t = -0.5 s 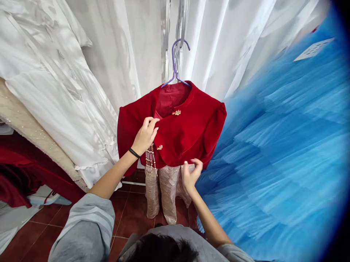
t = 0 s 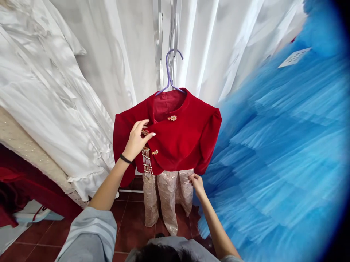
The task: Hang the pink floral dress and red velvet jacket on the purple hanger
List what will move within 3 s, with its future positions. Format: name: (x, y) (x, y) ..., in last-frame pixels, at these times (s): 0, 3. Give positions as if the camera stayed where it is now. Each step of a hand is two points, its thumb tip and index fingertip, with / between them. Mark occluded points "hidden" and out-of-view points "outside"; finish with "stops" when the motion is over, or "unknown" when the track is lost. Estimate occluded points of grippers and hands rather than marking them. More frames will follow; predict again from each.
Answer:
red velvet jacket: (168, 137) (173, 235)
left hand: (151, 132)/(148, 122) (119, 124)/(113, 111)
right hand: (188, 172)/(191, 176) (166, 210)/(165, 195)

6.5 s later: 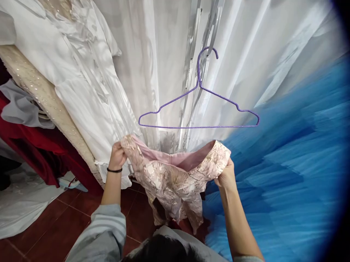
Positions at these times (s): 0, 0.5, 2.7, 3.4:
red velvet jacket: hidden hidden (187, 203) (179, 195)
pink floral dress: (175, 186) (179, 171) (193, 160) (193, 160)
left hand: (129, 143)/(126, 138) (152, 118)/(150, 117) unknown
right hand: (207, 162)/(213, 152) (227, 145)/(230, 139) (199, 191)/(200, 192) (242, 176)/(224, 169)

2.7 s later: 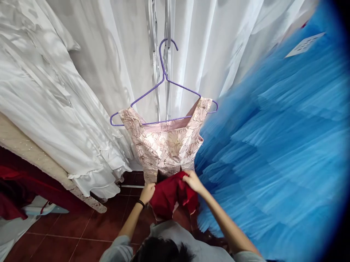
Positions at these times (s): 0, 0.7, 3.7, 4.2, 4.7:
red velvet jacket: (172, 194) (162, 186) (166, 106) (168, 111) (169, 122)
right hand: (183, 179)/(184, 180) (214, 157)/(200, 154) (236, 78)/(232, 71) (197, 102)/(200, 104) (174, 119)/(174, 118)

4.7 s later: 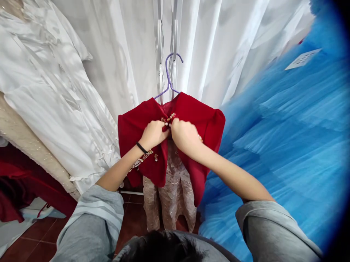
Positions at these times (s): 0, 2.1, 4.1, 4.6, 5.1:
red velvet jacket: (172, 127) (169, 140) (200, 191) (188, 212) (169, 243)
pink floral dress: (173, 188) (173, 188) (164, 163) (165, 159) (170, 164)
left hand: (168, 128)/(162, 133) (135, 152)/(133, 153) (140, 145)/(137, 145) (134, 140)/(131, 136) (130, 112)/(129, 119)
right hand: (177, 124)/(177, 123) (183, 174)/(183, 172) (188, 200)/(191, 200) unknown

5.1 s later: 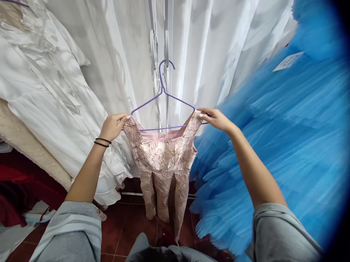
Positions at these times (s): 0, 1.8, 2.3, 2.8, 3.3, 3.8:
pink floral dress: (164, 164) hidden (162, 207) (150, 180) (158, 168) (171, 161)

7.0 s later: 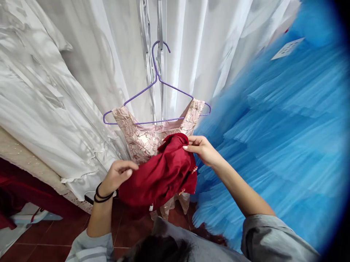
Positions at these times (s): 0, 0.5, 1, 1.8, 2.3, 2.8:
red velvet jacket: (161, 173) (160, 184) (146, 161) (59, 204) (28, 181) (64, 162)
left hand: (134, 167)/(139, 168) (152, 153)/(148, 148) (82, 132)/(76, 135) outside outside outside
right hand: (181, 148)/(177, 143) (168, 159)/(161, 153) (177, 142)/(168, 129) (64, 153)/(62, 153) (47, 142)/(38, 144) (75, 121)/(68, 117)

